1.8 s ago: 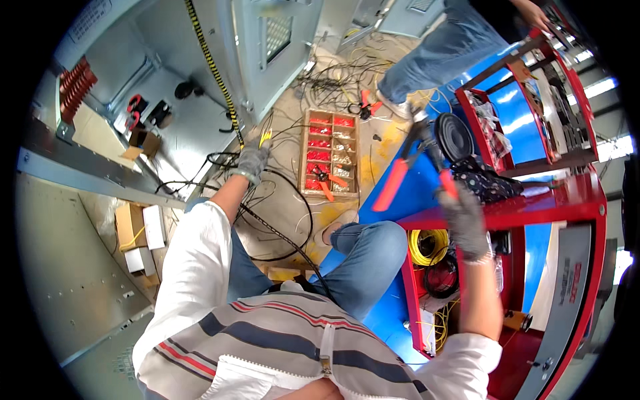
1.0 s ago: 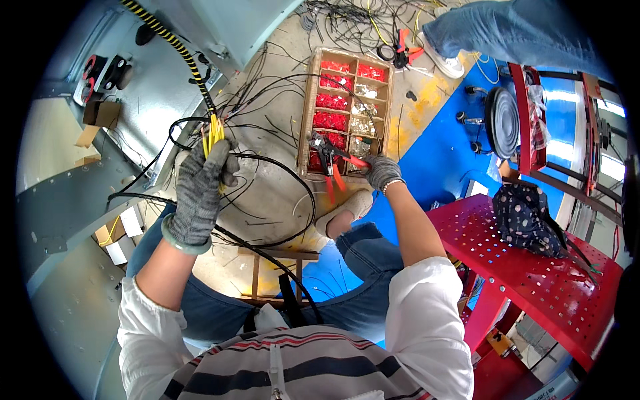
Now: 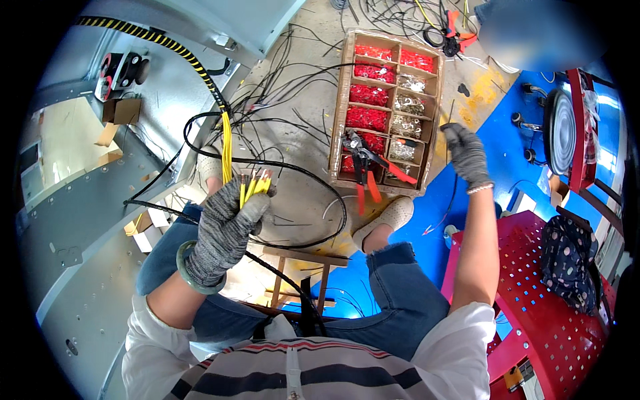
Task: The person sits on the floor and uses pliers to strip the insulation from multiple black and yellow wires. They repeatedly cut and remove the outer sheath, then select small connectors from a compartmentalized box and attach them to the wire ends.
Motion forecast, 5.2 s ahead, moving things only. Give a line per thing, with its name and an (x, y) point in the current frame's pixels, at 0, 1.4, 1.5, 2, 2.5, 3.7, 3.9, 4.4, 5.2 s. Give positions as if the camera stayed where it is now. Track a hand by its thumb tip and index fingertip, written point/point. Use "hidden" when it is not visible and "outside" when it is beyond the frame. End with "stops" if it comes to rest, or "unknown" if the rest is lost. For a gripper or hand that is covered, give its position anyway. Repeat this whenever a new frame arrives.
bundle of yellow wires: (254, 190) (263, 115) (269, 108) (274, 124) (269, 120) (265, 177) (266, 178) (268, 185) (268, 186)
cardboard compartment box of connectors: (388, 110) (388, 110) (388, 110) (388, 110) (388, 110) (388, 110) (388, 110) (385, 113) (389, 123)
small orange and black screwdriver: hidden hidden hidden hidden hidden (409, 223) (415, 152) (410, 141) (410, 141)
left hand: (262, 198)/(270, 187) (269, 122)/(275, 112) (281, 116)/(283, 111) (278, 124)/(279, 118) (280, 122)/(281, 118) (277, 187)/(283, 177) (274, 188)/(282, 177) (278, 191)/(280, 191) (280, 193)/(279, 189)

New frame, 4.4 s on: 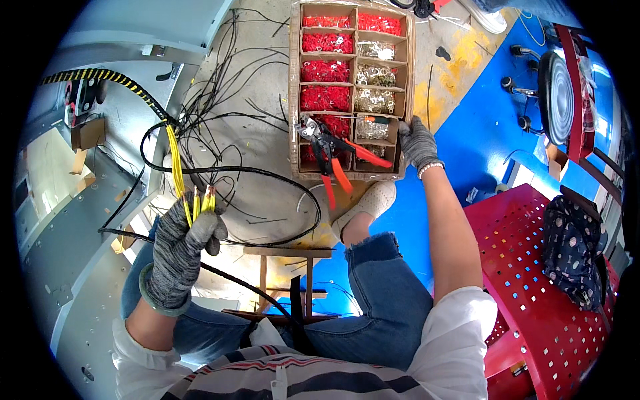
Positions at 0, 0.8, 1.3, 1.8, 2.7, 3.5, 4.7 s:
left hand: (208, 212)/(217, 208) (210, 215)/(215, 207) (213, 217)/(219, 211) (220, 217)/(221, 210) (220, 218)/(223, 211) stops
right hand: (401, 123)/(412, 121) (405, 96)/(402, 91) (368, 128)/(369, 115) (353, 129)/(368, 113) (354, 131)/(369, 113) (383, 121)/(384, 115) (359, 89)/(373, 86)

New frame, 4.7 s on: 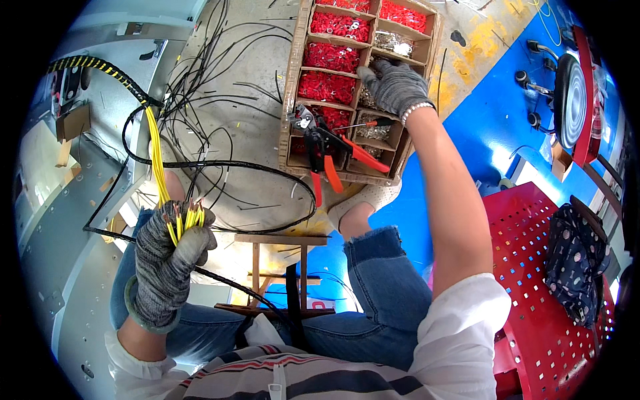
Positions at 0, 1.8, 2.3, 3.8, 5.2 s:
bundle of yellow wires: (186, 222) (185, 220) (175, 219) (161, 212) (104, 235)
handful of silver ring terminals: hidden (399, 71) (409, 71) (408, 73) (145, 284)
left hand: (198, 231)/(200, 216) (212, 238)/(198, 201) (201, 220)/(196, 194) (185, 212)/(183, 190) (82, 230)/(130, 240)
right hand: (367, 69)/(382, 67) (408, 77)/(404, 72) (414, 72)/(412, 74) (416, 70)/(412, 65) (152, 298)/(129, 279)

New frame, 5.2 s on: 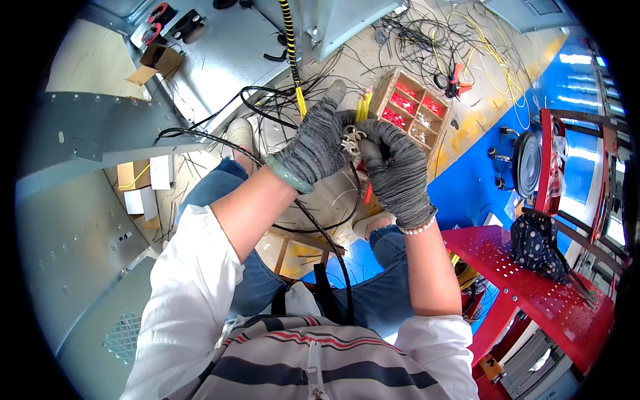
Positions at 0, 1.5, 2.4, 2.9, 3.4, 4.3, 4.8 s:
bundle of yellow wires: (363, 106) (370, 112) (371, 127) (356, 130) (370, 129) (381, 153) (373, 173)
handful of silver ring terminals: (352, 142) hidden hidden hidden (319, 122) (364, 120) (383, 130)
left hand: (348, 95)/(370, 118) (373, 128)/(371, 131) (359, 143)/(363, 135) (361, 142)/(365, 137) (327, 88)/(340, 98) (357, 92)/(391, 98) (389, 120)/(399, 113)
right hand: (366, 144)/(364, 128) (402, 123)/(399, 113) (400, 118)/(393, 113) (367, 129)/(359, 119) (395, 117)/(388, 110) (404, 148)/(396, 142) (390, 173)/(384, 166)

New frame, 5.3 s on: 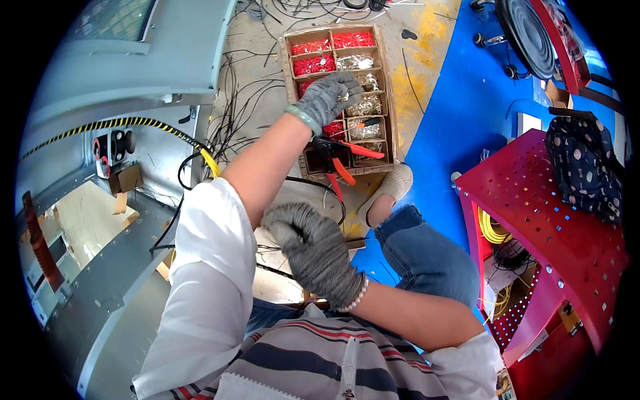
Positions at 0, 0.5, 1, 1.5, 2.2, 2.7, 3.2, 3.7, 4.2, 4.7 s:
bundle of yellow wires: (210, 163) (220, 153) (243, 225) (236, 205) (191, 198) (189, 202) (185, 208) (178, 215) (180, 214) (192, 216)
handful of silver ring terminals: (343, 94) (357, 88) hidden hidden hidden hidden hidden hidden hidden hidden
single silver ring terminal: hidden hidden hidden hidden hidden hidden hidden (202, 194) (204, 195) (201, 210)
left hand: (348, 90)/(353, 75) (351, 87)/(359, 82) (214, 151)/(243, 156) (245, 220)/(232, 197) (197, 218)/(203, 195) (198, 219)/(203, 199) (197, 226)/(205, 205) (190, 227)/(200, 217) (193, 226)/(202, 214) (205, 232)/(212, 217)
right hand: (278, 230)/(275, 220) (281, 234)/(276, 228) (262, 219)/(258, 213) (238, 189)/(238, 186) (205, 191)/(206, 183) (202, 202)/(210, 196) (202, 192)/(208, 185) (208, 195)/(200, 187) (209, 195)/(201, 187) (201, 206)/(192, 193)

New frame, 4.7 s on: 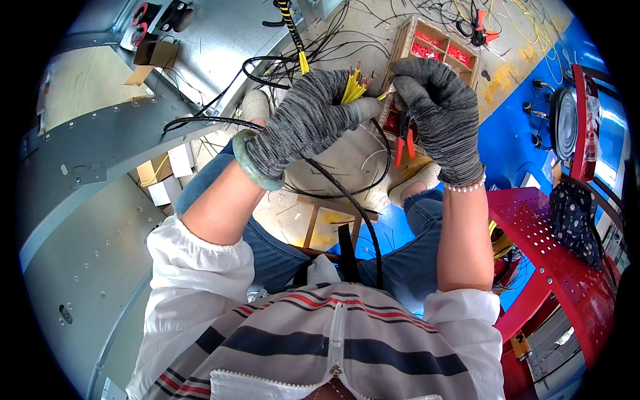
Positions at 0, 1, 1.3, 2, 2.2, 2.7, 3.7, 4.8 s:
black crimping pliers with red handles: (405, 127) (405, 127) (407, 118) (415, 105) (408, 110) (408, 110) (454, 50) (411, 104)
bundle of yellow wires: (353, 89) (326, 87) (328, 86) (320, 72) (325, 77) (323, 76) (321, 54) (327, 68)
single silver ring terminal: (392, 88) (373, 75) (374, 74) (368, 55) (368, 69) (365, 72) hidden (372, 61)
left hand: (378, 109)/(364, 104) (357, 100)/(355, 100) (360, 99)/(359, 94) (352, 84)/(357, 69) (354, 88)/(355, 73) (349, 87)/(352, 73) (360, 57)/(364, 50) (360, 78)/(363, 65)
right hand: (402, 85)/(396, 69) (396, 154)/(434, 129) (406, 147)/(431, 131) (428, 159)/(445, 111) (427, 160)/(439, 110) (426, 160)/(439, 108) (370, 119)/(379, 73) (428, 154)/(439, 98)

